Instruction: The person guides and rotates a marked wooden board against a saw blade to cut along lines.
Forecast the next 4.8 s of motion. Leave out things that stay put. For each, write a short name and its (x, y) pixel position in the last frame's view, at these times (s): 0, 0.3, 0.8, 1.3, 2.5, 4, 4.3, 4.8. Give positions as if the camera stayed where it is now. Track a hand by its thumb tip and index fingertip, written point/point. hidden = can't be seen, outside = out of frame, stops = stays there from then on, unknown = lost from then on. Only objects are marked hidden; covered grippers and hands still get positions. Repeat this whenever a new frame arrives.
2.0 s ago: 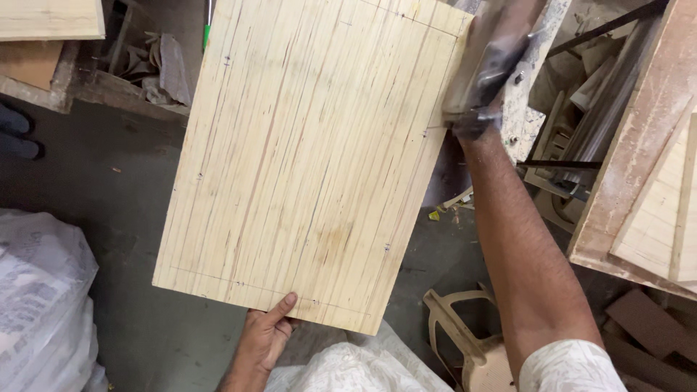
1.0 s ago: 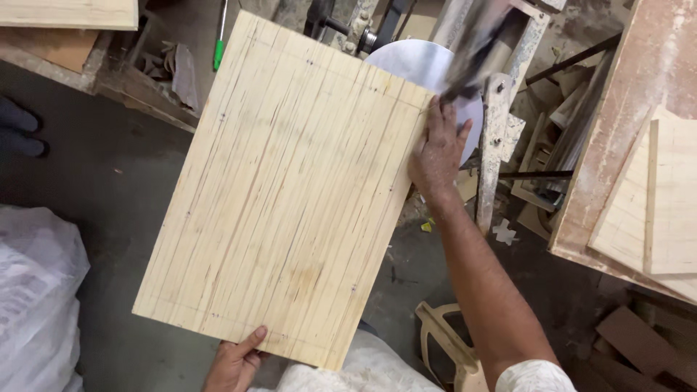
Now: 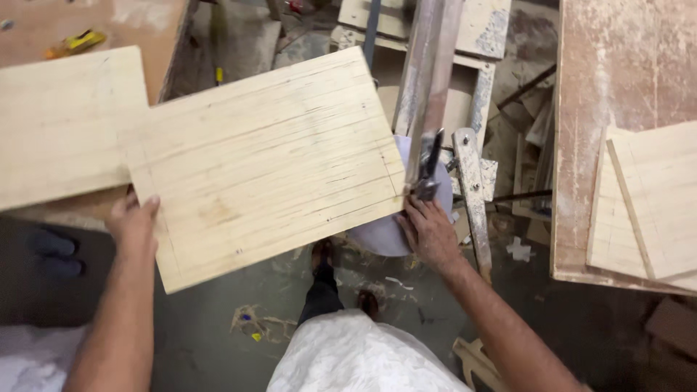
marked wooden board: (265, 169) (276, 112) (276, 112) (278, 134) (467, 168) (490, 237) (484, 158) (450, 122)
left hand: (158, 200)/(146, 193) (188, 108)/(156, 85) (354, 217)/(350, 181) (347, 244)/(344, 209) (343, 160)/(350, 142) (364, 166)/(352, 135) (363, 176)/(343, 146) (361, 179)/(348, 151)
right hand: (399, 220)/(406, 201) (397, 227)/(394, 209) (388, 237)/(386, 217) (385, 272)/(379, 245) (366, 273)/(368, 265) (468, 329)/(472, 339) (525, 235)/(532, 227) (522, 194)/(504, 205)

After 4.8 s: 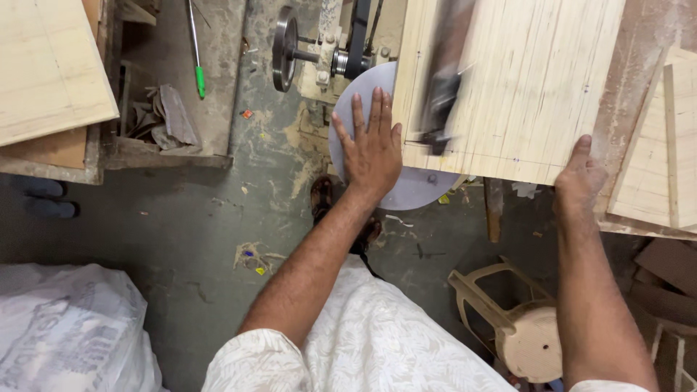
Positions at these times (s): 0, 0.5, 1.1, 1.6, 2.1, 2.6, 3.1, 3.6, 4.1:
marked wooden board: (510, 49) (506, 58) (503, 57) (526, 70) (553, 121) (516, 229) (510, 203) (529, 169) (513, 91)
left hand: (398, 128)/(383, 94) (397, 127)/(382, 93) (397, 128)/(380, 94) (396, 123)/(376, 90) (389, 111)/(366, 77) (405, 98)/(389, 52) (413, 71)/(395, 26) (406, 58)/(402, 23) (351, 109)/(344, 76)
right hand: (587, 136)/(560, 148) (587, 140)/(559, 153) (586, 135)/(559, 151) (573, 177)/(558, 170) (515, 251)/(498, 250) (411, 308)/(405, 306) (408, 284)/(403, 284) (445, 269)/(448, 263) (514, 201)/(505, 190)

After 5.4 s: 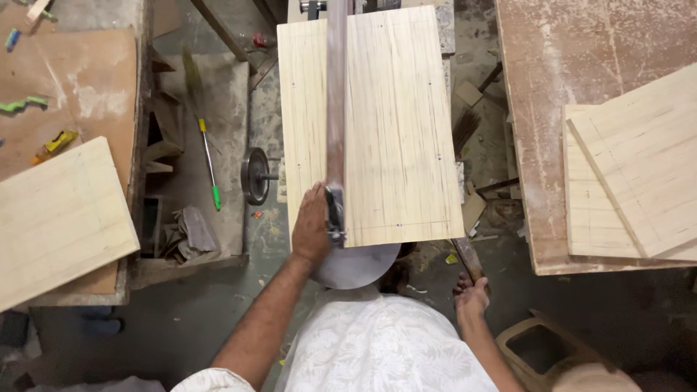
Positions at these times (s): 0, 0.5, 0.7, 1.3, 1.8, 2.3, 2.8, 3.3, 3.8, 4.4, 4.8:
marked wooden board: (370, 125) (360, 127) (358, 132) (342, 129) (339, 122) (343, 128) (345, 128) (350, 127) (345, 115) (340, 129) (347, 133)
paint-flecked wooden saw lever: (466, 254) (459, 246) (439, 253) stops
scroll saw upper arm with blade clamp: (337, 120) (337, 120) (337, 120) (337, 120) (337, 120) (321, 108) (318, 115) (321, 98) (304, 64) (299, 89) (318, 92)
left hand: (318, 221)/(325, 186) (321, 218)/(324, 186) (321, 219)/(324, 187) (326, 217)/(330, 185) (324, 215)/(330, 182) (320, 217)/(328, 186) (317, 219)/(325, 187) (316, 218)/(325, 187) (313, 214)/(325, 191) (325, 232)/(332, 223) (332, 230)/(340, 219)
right hand: (490, 270)/(469, 264) (494, 255)/(481, 270) (505, 232)/(495, 241) (386, 181)/(388, 176) (348, 155)/(335, 165) (342, 165)/(340, 167) (319, 183)/(340, 171) (321, 188)/(346, 160) (319, 174)/(335, 151) (279, 261)/(279, 235) (311, 216)/(361, 184)

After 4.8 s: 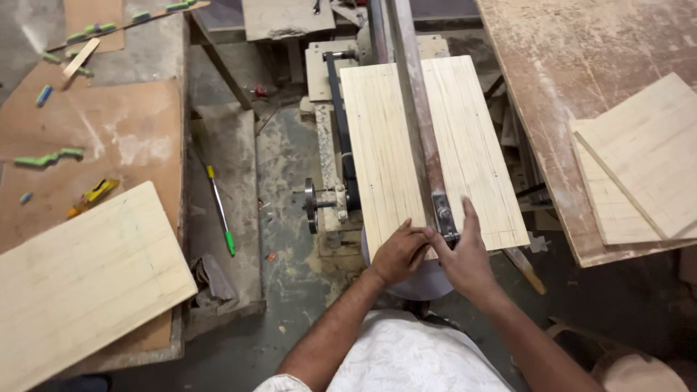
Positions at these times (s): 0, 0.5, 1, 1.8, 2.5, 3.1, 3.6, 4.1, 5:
scroll saw upper arm with blade clamp: (423, 120) (449, 139) stops
left hand: (424, 247)/(431, 236) (404, 254)/(397, 234) (368, 253)/(364, 248) (436, 259)/(438, 255) (411, 239)/(414, 228) (406, 246)/(408, 231) (407, 245)/(410, 237) (423, 242)/(422, 232) (436, 248)/(439, 240)
right hand: (426, 231)/(463, 198) (503, 213)/(512, 213) (506, 214)/(500, 232) (502, 227)/(487, 236) (491, 220)/(468, 232) (498, 222)/(466, 232) (491, 225)/(461, 236) (469, 233)/(459, 248) (509, 186)/(487, 178)

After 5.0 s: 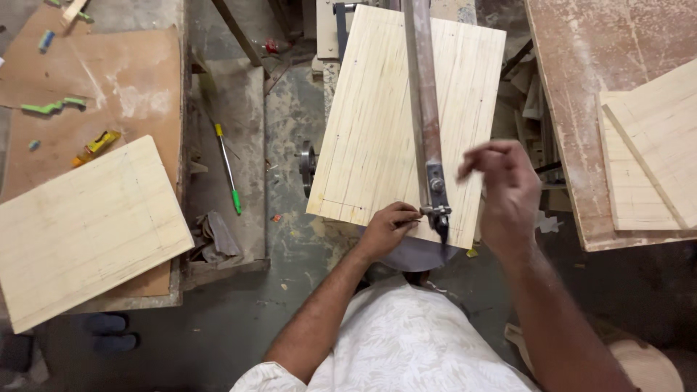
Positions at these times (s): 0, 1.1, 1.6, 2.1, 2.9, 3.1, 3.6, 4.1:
marked wooden board: (408, 125) (389, 122) (389, 122) (401, 123) (407, 125) (405, 124) (329, 146) (309, 223)
paint-flecked wooden saw lever: (507, 222) (507, 222) (507, 222) (507, 222) (508, 197) (478, 186) stops
scroll saw upper arm with blade clamp: (427, 103) (425, 105) (440, 116) (428, 125) stops
left hand: (416, 224)/(420, 216) (420, 214)/(422, 207) (425, 219)/(428, 213) (417, 230)/(420, 203) (413, 225)/(412, 196) (415, 224)/(413, 194) (403, 227)/(391, 198) (342, 305)/(383, 275)
right hand: (485, 161)/(467, 152) (424, 166)/(440, 163) (482, 213)/(452, 190) (445, 159)/(473, 104) (496, 243)/(510, 244) (466, 200)/(480, 192) (429, 169)/(440, 143) (402, 142)/(404, 135)

